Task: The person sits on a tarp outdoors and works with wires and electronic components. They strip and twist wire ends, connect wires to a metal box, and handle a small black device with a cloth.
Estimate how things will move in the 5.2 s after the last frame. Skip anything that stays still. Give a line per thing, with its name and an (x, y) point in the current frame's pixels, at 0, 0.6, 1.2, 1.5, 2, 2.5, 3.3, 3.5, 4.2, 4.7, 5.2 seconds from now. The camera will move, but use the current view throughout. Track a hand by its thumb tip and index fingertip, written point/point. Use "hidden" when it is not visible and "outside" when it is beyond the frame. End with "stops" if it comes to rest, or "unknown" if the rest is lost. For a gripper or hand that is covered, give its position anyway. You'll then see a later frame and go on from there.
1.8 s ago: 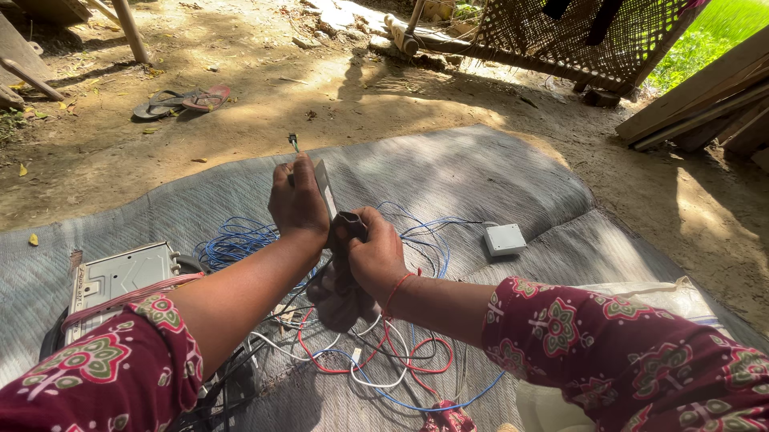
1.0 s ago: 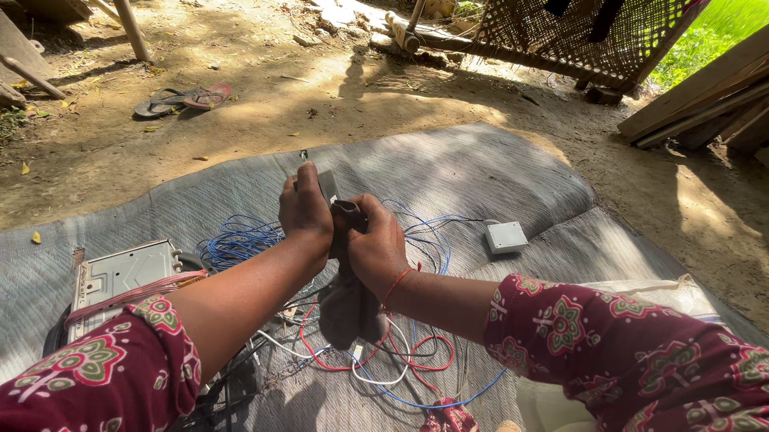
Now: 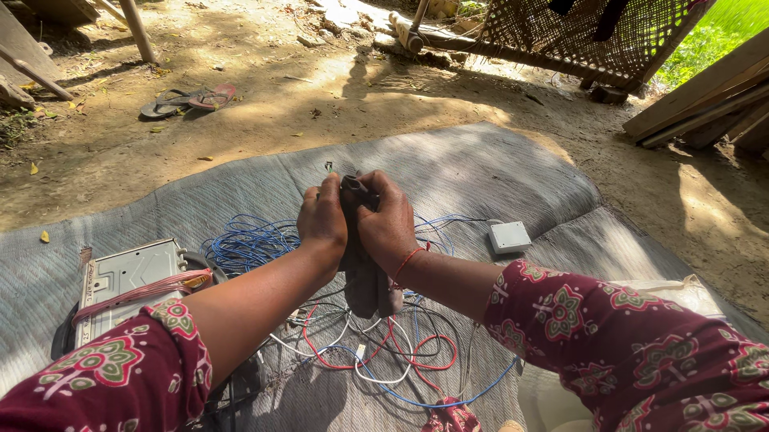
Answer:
black power adapter: (347, 224) (348, 211) (328, 209) (362, 230) (323, 201) (354, 225) (334, 196) (343, 200) (336, 190) (353, 206) (328, 183)
dark grey cloth: (368, 264) (383, 256) (367, 294) (386, 256) (351, 299) (373, 258) (368, 267) (379, 252) (370, 276) (385, 241) (348, 286)
left hand: (331, 174)/(334, 190) (348, 166)/(332, 181) (312, 175)/(313, 186) (353, 193)/(353, 203) (302, 167)/(303, 175) (344, 188)/(345, 198) (335, 164)/(333, 178) (345, 167)/(340, 169) (313, 155)/(339, 163) (342, 165)/(367, 180) (306, 148)/(336, 164)
right hand: (357, 203)/(355, 187) (374, 186)/(375, 177) (353, 225)/(359, 214) (378, 191)/(383, 185) (341, 219)/(346, 208) (366, 193)/(371, 187) (354, 199)/(359, 190) (363, 183)/(367, 173) (350, 212)/(353, 200) (378, 175)/(377, 166) (332, 216)/(337, 200)

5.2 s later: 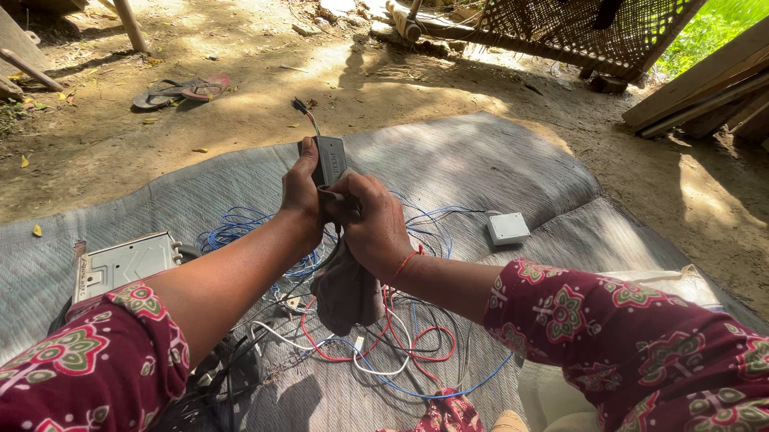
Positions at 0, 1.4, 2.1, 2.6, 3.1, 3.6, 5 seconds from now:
black power adapter: (327, 175) (353, 204) (354, 214) (352, 217) (357, 211) (355, 212) (361, 219)
dark grey cloth: (347, 278) (380, 242) (383, 240) (378, 237) (386, 248) (385, 239) (380, 239)
left hand: (305, 139)/(335, 155) (348, 167)/(372, 177) (354, 183)/(368, 199) (351, 188)/(360, 193) (353, 178)/(367, 186) (353, 181)/(366, 190) (364, 175)/(360, 194)
right hand: (331, 208)/(336, 192) (373, 168)/(376, 159) (361, 170)/(361, 181) (354, 170)/(356, 168) (358, 165)/(361, 186) (357, 171)/(362, 170) (360, 164)/(363, 167)

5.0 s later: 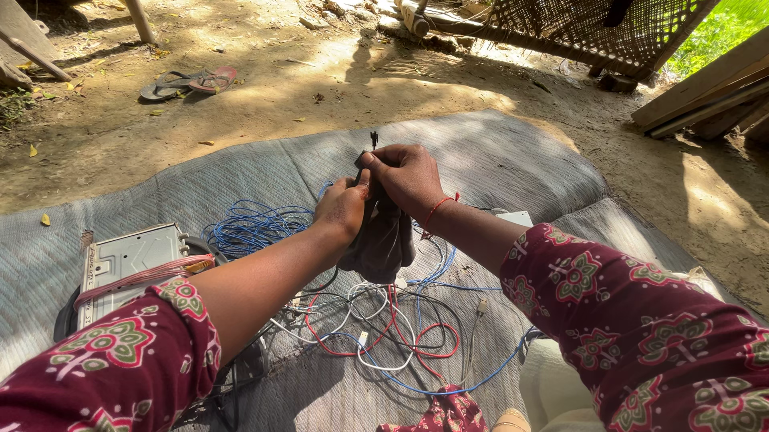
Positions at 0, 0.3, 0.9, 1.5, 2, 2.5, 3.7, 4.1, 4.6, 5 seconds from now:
black power adapter: (364, 214) (360, 210) (352, 202) (352, 201) (348, 201) (359, 206) (346, 182) (330, 173) (325, 165) (325, 162)
dark grey cloth: (383, 234) (383, 235) (372, 241) (372, 243) (366, 249) (379, 232) (366, 244) (354, 259) (349, 265) (355, 257)
left hand: (367, 169)/(363, 188) (356, 166)/(363, 184) (340, 168)/(356, 173) (340, 171)/(353, 173) (328, 159)/(353, 176) (351, 170)/(365, 179) (325, 147)/(349, 164) (314, 144)/(323, 157) (314, 138)/(302, 153) (322, 138)/(306, 155)
right hand: (364, 158)/(367, 161) (362, 161)/(365, 161) (355, 170)/(349, 151) (355, 171)/(348, 154) (349, 182)/(343, 166) (366, 162)/(361, 151) (360, 171)/(364, 162) (352, 188)/(356, 182) (347, 194)/(353, 180) (356, 199)/(350, 182)

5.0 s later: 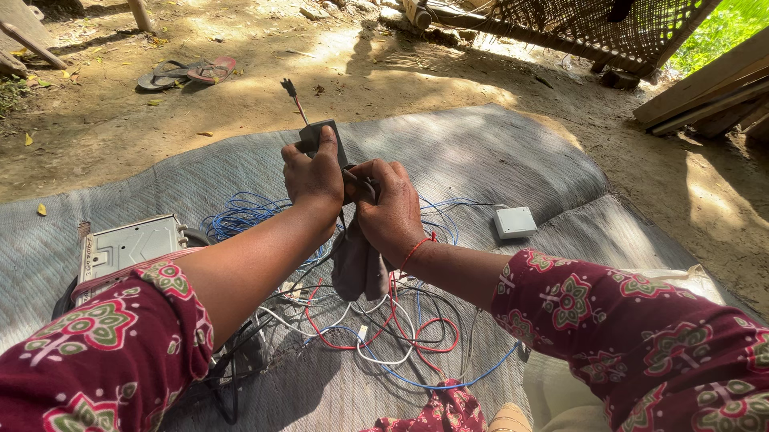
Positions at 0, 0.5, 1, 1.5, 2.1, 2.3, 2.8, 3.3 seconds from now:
black power adapter: (328, 156) (321, 151) (314, 151) (333, 177) (339, 180) stops
left hand: (326, 131)/(309, 148) (338, 132)/(299, 146) (337, 135)/(292, 149) (316, 132)/(306, 159) (322, 143)/(311, 163) (326, 142)/(315, 163) (328, 142)/(313, 163) (332, 143)/(319, 163)

